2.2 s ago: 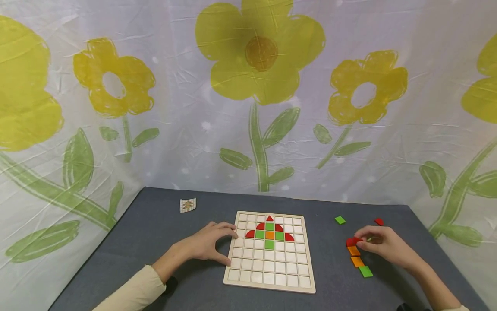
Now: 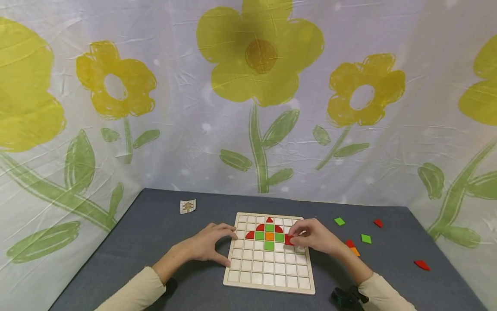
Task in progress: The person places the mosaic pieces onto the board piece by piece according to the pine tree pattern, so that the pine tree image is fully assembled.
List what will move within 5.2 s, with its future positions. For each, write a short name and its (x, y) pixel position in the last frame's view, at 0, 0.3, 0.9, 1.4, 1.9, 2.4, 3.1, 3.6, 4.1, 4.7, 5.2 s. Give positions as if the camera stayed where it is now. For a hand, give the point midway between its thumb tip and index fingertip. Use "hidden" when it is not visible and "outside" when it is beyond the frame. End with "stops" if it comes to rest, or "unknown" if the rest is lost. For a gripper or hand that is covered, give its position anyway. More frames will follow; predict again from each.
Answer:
red quarter-circle tile: (289, 241) (280, 241) (264, 243) (259, 244) stops
right hand: (283, 237) (275, 237) (259, 238) (254, 239) (254, 241) (253, 242) (269, 239) (294, 238) (327, 233) (338, 240) (339, 242)

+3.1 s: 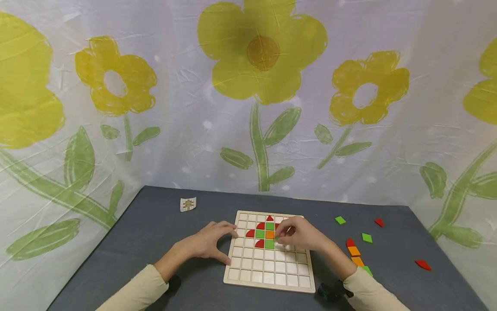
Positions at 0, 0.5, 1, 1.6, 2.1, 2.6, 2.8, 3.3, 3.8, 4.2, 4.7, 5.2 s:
red quarter-circle tile: (350, 243) (350, 243) (350, 243) (350, 242) (350, 242) (351, 242) (351, 243) (353, 242) (346, 237) (343, 236) (336, 238) (321, 238)
right hand: (270, 238) (294, 237) (328, 232) (339, 239) (339, 241) (340, 241) (341, 241) (344, 241) (340, 236) (333, 234) (326, 235) (313, 235)

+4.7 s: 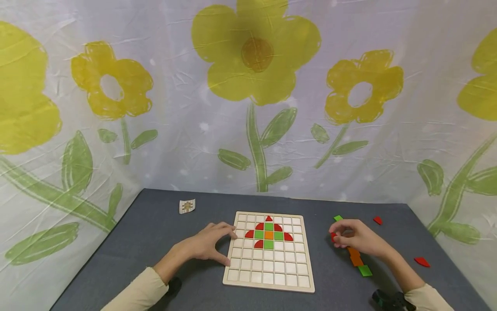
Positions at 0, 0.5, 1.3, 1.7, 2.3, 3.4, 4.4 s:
red quarter-circle tile: (334, 237) (320, 238) (296, 244) (285, 242) (279, 244) stops
right hand: (325, 234) (312, 235) (287, 240) (277, 240) (270, 241) (273, 242) (322, 238)

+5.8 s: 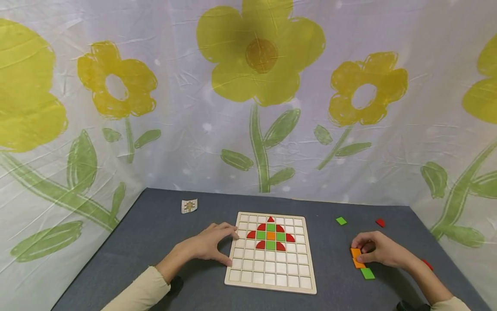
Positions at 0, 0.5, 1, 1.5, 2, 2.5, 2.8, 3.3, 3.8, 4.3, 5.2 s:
orange square tile: (356, 252) (358, 253) (355, 249) (343, 246) (332, 249) (314, 251) (301, 255) (283, 253) (271, 254) stops
right hand: (347, 251) (349, 250) (347, 245) (335, 242) (324, 245) (306, 247) (293, 248) (276, 247) (263, 250) stops

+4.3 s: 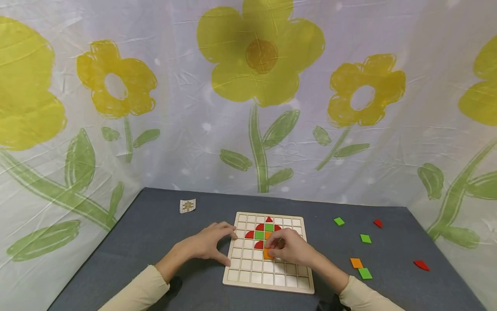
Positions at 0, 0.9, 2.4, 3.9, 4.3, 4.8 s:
right hand: (261, 250) (261, 252) (311, 246) (355, 268) stops

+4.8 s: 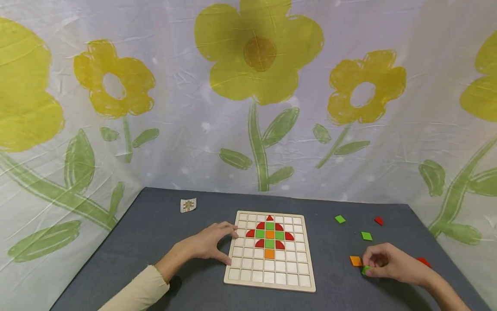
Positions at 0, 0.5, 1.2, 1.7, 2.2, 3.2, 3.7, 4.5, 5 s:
green square tile: (366, 270) (346, 259) (323, 252) (311, 253) (300, 252) (265, 252) (260, 252) stops
right hand: (359, 268) (340, 256) (316, 248) (304, 248) (292, 248) (258, 248) (252, 247) (251, 250) (261, 247)

